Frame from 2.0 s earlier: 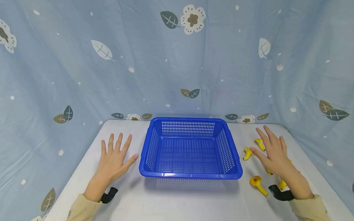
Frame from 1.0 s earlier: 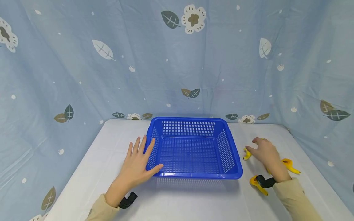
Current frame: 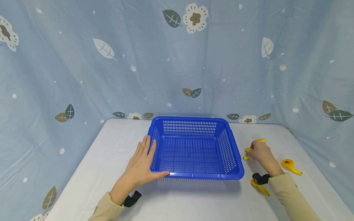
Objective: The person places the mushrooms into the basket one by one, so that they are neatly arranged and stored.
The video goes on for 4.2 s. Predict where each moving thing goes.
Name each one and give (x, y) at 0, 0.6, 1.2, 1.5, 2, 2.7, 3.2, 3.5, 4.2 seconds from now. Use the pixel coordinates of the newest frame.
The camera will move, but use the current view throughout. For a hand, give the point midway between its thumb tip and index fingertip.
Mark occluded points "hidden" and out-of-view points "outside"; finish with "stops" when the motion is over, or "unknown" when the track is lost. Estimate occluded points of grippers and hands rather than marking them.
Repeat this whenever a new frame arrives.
yellow chanterelle mushroom: (248, 153) (248, 154) (248, 142) (248, 132) (239, 125) (218, 118) (198, 118) (187, 121) (174, 129)
right hand: (251, 154) (249, 153) (249, 141) (249, 131) (240, 122) (218, 116) (196, 116) (185, 119) (172, 128)

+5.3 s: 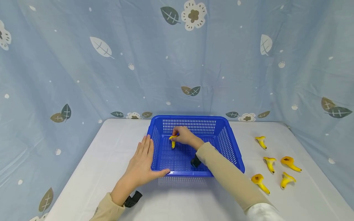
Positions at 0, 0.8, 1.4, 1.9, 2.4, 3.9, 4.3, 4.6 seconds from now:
right hand: (170, 140) (171, 139) (171, 140) (172, 138) (179, 127) (266, 130) (268, 148) (269, 157)

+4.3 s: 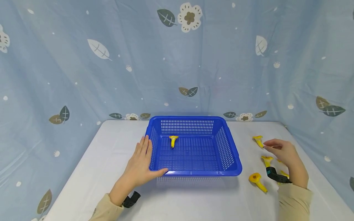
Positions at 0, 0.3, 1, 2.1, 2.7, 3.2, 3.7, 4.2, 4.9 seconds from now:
yellow chanterelle mushroom: (267, 161) (267, 161) (268, 162) (260, 149) (254, 137) (246, 126) (230, 118) (206, 115) (191, 125)
right hand: (265, 147) (266, 156) (267, 160) (259, 145) (254, 133) (247, 123) (230, 115) (205, 112) (188, 123)

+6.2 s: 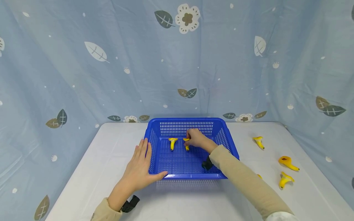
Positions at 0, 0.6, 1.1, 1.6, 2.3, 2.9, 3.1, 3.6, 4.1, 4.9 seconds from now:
right hand: (185, 144) (183, 142) (183, 142) (184, 137) (189, 123) (209, 113) (218, 112) (237, 113) (249, 119) (254, 134)

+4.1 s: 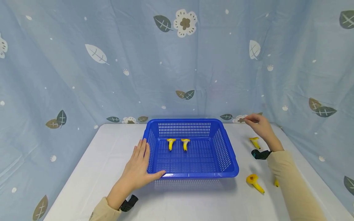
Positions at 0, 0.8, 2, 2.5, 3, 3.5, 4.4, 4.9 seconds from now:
yellow chanterelle mushroom: (255, 142) (255, 142) (255, 140) (251, 135) (245, 130) (238, 125) (213, 121) (203, 125)
right hand: (245, 120) (250, 134) (253, 138) (248, 133) (243, 128) (236, 121) (210, 118) (201, 124)

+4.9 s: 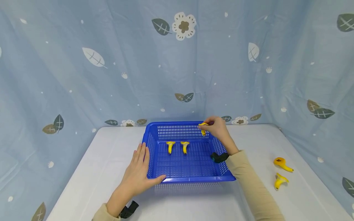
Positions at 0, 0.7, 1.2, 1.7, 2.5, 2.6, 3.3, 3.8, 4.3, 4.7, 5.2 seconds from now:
yellow chanterelle mushroom: (203, 128) (200, 137) (199, 146) stops
right hand: (200, 126) (198, 136) (198, 144) (197, 146) (196, 145) (195, 145) (195, 133) (205, 127) (230, 133) (245, 148) (248, 178)

